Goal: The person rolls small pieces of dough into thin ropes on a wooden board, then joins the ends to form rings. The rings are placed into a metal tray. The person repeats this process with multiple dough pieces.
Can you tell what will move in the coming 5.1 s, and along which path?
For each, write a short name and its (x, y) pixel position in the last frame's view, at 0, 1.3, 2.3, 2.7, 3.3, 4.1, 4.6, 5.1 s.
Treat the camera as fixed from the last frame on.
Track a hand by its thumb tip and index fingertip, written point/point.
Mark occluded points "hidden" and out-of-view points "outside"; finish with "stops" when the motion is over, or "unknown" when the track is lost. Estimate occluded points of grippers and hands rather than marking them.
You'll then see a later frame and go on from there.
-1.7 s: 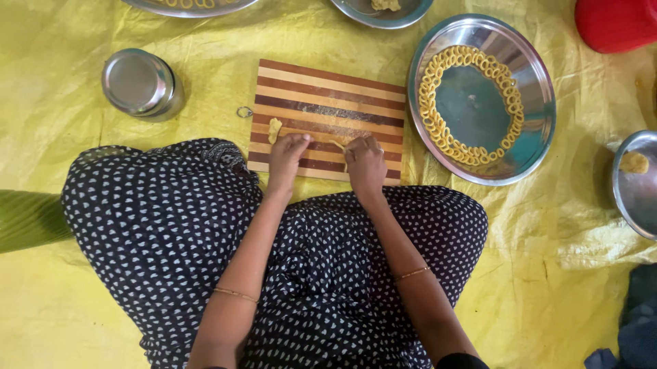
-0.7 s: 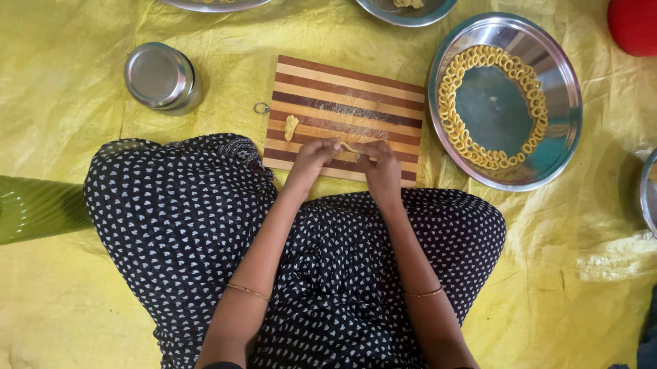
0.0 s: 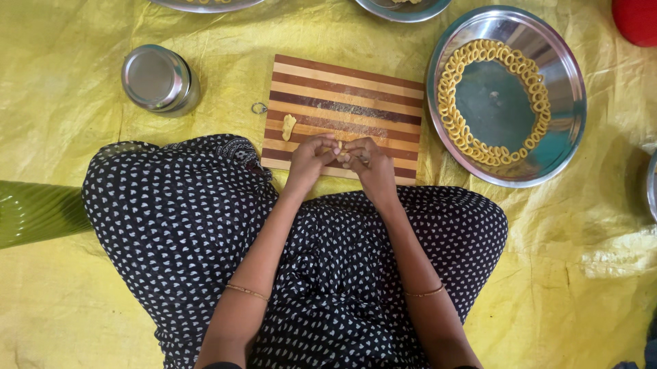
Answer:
yellow dough rope shaped into a ring: (341, 151) (332, 139) (329, 139) (325, 143) (328, 138) stops
left hand: (338, 151)/(338, 150) (328, 140)/(332, 137) (331, 142)/(332, 137) (319, 127)/(332, 136) (331, 139)/(332, 138) (324, 132)/(329, 136) (321, 130)/(329, 137) (321, 131)/(329, 130)
right hand: (348, 158)/(348, 150) (362, 157)/(350, 148) (356, 156)/(347, 147) stops

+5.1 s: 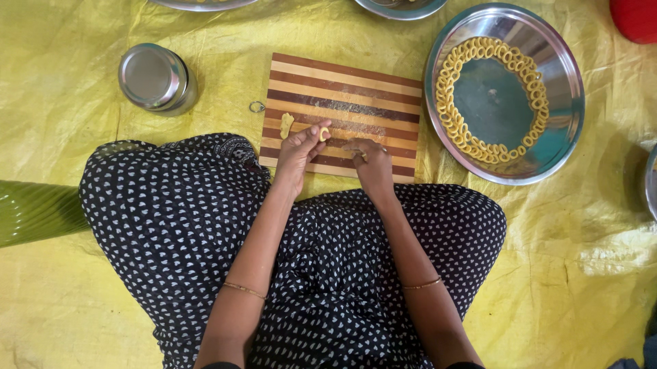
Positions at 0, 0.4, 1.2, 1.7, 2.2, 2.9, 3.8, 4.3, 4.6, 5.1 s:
yellow dough rope shaped into a ring: (324, 134) (326, 136) (326, 139) (328, 137) (329, 136) (342, 148) (530, 139) hidden hidden hidden
left hand: (320, 129)/(328, 129) (324, 131)/(330, 133) (324, 131)/(330, 133) (328, 136)/(331, 131) (327, 134)/(331, 132) (337, 139)/(337, 151) (310, 130)/(315, 133) (314, 130)/(319, 134) stops
right hand: (356, 155)/(347, 147) (354, 155)/(346, 147) (354, 154)/(346, 147) (354, 155)/(346, 148) (354, 153)/(347, 148) (339, 155)/(339, 139) (531, 145)/(531, 136) (518, 146)/(517, 137) (520, 147)/(520, 138) (524, 153)/(522, 146)

